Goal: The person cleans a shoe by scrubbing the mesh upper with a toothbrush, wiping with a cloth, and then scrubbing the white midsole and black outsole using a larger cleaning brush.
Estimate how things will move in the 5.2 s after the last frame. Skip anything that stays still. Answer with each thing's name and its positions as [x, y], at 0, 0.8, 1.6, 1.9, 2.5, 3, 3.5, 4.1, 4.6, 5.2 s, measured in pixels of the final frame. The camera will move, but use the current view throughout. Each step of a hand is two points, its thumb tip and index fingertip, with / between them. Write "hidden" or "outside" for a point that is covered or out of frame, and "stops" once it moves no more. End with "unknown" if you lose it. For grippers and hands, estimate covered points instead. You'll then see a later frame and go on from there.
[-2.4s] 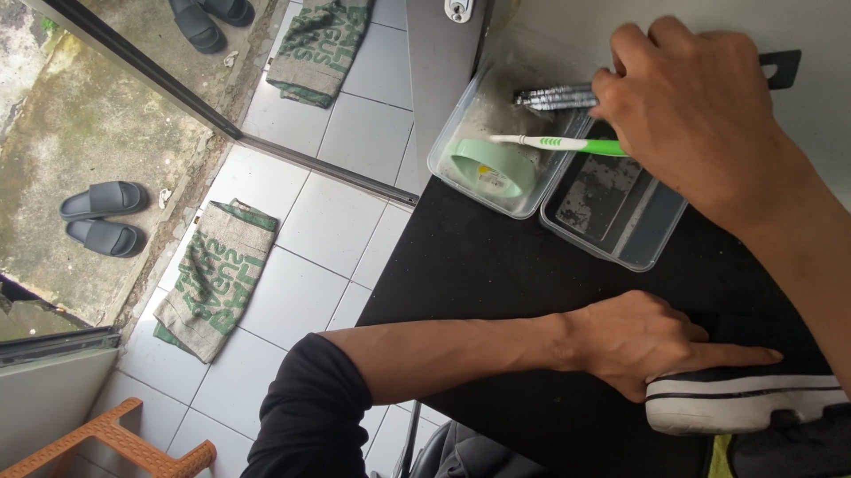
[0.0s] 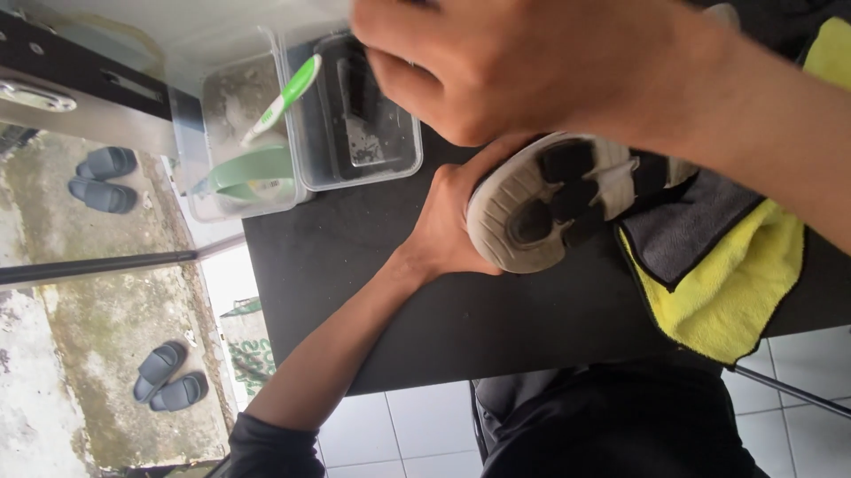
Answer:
black sneaker with white sole: [598, 179] [589, 122] [557, 105] [564, 98] [547, 103] [527, 93] [524, 111] [525, 101] [523, 98] [520, 89]
black cleaning brush: hidden [679, 121] [597, 160] [613, 167] [630, 181] [612, 202] [591, 212] [616, 138] [615, 137] [619, 98]
yellow and grey microfiber cloth: [725, 259] [725, 259] [725, 259] [725, 259] [725, 259] [725, 259] [765, 158] [774, 147] [785, 127] [815, 92]
left hand: [547, 247]/[539, 129] [539, 242]/[526, 112] [540, 209]/[510, 111] [520, 183]/[517, 119] [522, 194]/[500, 143] [516, 204]/[487, 158] [524, 209]/[492, 159] [525, 203]/[491, 148] [516, 198]/[486, 151] [526, 208]/[478, 144]

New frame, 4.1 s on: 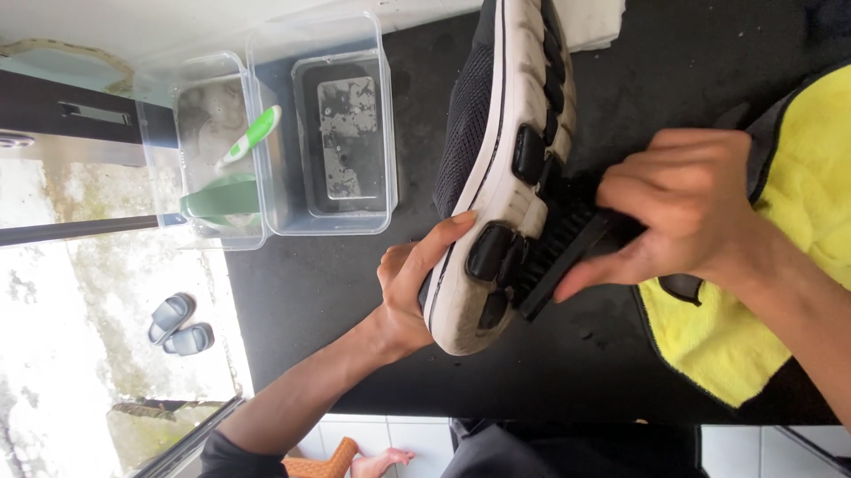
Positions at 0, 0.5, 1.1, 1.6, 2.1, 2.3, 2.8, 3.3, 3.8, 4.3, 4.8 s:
black sneaker with white sole: [503, 173] [502, 168] [499, 158] [491, 161] [494, 161] [492, 163] [500, 158] [505, 168] [508, 160] [498, 155] [505, 157]
black cleaning brush: [592, 232] [593, 228] [602, 189] [626, 148] [636, 140] [576, 203] [551, 257] [545, 278] [541, 285] [539, 253] [545, 251]
yellow and grey microfiber cloth: [778, 239] [792, 229] [839, 207] outside outside outside [839, 166] [834, 171] stops
left hand: [491, 281]/[461, 220] [483, 273]/[456, 220] [491, 285]/[447, 214] [488, 284]/[437, 204] [485, 275]/[438, 200] [469, 265]/[430, 195] [488, 271]/[446, 203] [492, 276]/[457, 206] [494, 278]/[463, 201] [497, 274]/[440, 177] [501, 274]/[450, 187]
right hand: [554, 334]/[627, 252] [553, 319]/[625, 230] [550, 281]/[634, 205] [556, 239]/[619, 182] [561, 233]/[638, 173] [544, 279]/[627, 214] [523, 318]/[597, 237] [528, 327]/[610, 243] [532, 333]/[614, 243] [530, 306]/[612, 230] [536, 285]/[613, 221]

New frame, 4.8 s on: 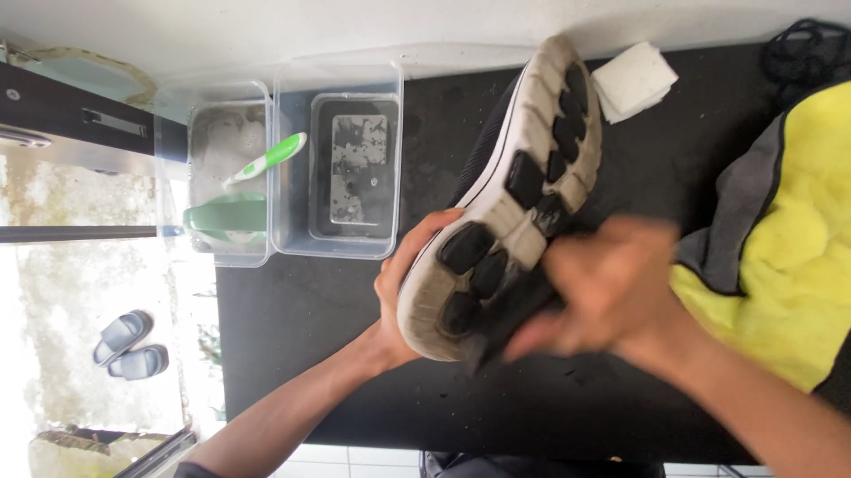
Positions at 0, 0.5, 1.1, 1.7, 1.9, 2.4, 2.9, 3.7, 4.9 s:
black sneaker with white sole: [508, 202] [510, 205] [522, 200] [521, 199] [522, 191] [526, 197] [525, 197] [525, 198] [566, 200]
black cleaning brush: [539, 289] [556, 279] [552, 332] [594, 240] [567, 265] [561, 280] [557, 285] [585, 238] [609, 243]
left hand: [498, 308]/[457, 225] [493, 302]/[470, 234] [483, 293]/[496, 241] [486, 286]/[492, 236] [485, 289]/[490, 238] [488, 288]/[497, 244] [485, 286]/[492, 241] [491, 302]/[483, 236] [474, 264]/[534, 265]
right hand: [531, 320]/[599, 266] [537, 332]/[608, 273] [525, 385]/[593, 301] [549, 324]/[626, 262] [534, 343]/[601, 271] [532, 350]/[596, 277] [528, 328]/[595, 270] [547, 299]/[614, 255] [631, 236]/[643, 273]

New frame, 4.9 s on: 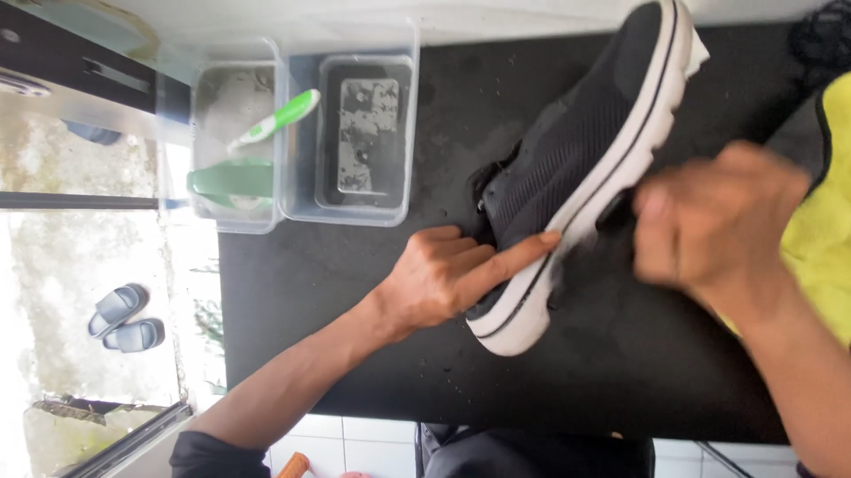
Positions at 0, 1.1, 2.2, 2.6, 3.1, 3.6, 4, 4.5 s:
black sneaker with white sole: [578, 173] [565, 169] [542, 175] [543, 165] [542, 166] [532, 170] [540, 163] [532, 165]
black cleaning brush: [618, 219] [618, 203] [566, 298] [533, 334] [523, 342] [486, 337] [507, 314] [493, 321]
left hand: [479, 238]/[542, 239] [481, 258]/[522, 235] [491, 259]/[505, 208] [487, 255]/[505, 204] [495, 260]/[506, 207] [486, 253]/[495, 193] [487, 252]/[502, 186] [478, 253]/[492, 185]
right hand: [643, 211]/[651, 250] [630, 206]/[654, 243] [599, 271]/[610, 278] [571, 288]/[599, 271] [553, 334]/[585, 327] [514, 304]/[552, 302] [550, 267]/[578, 265] [528, 283]/[557, 287]

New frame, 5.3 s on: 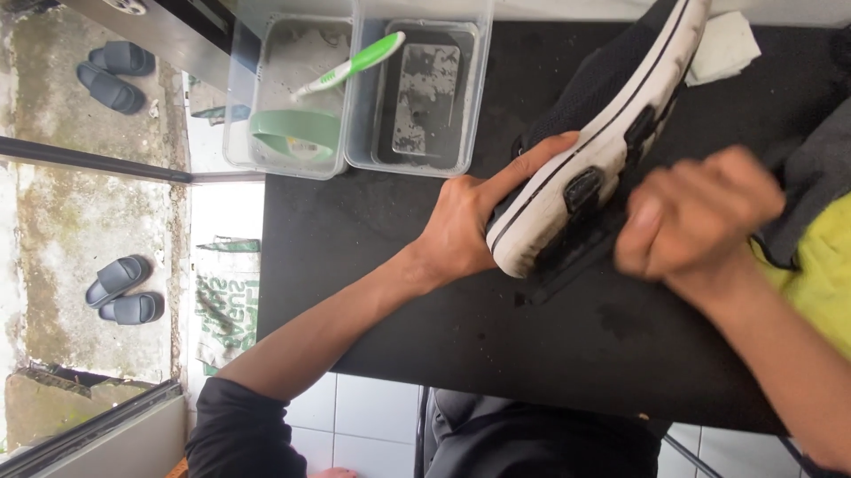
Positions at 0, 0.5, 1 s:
black cleaning brush: [609, 239] [620, 210] [620, 211]
right hand: [639, 204]/[647, 229] [635, 195]/[640, 214] [648, 189]/[650, 215]

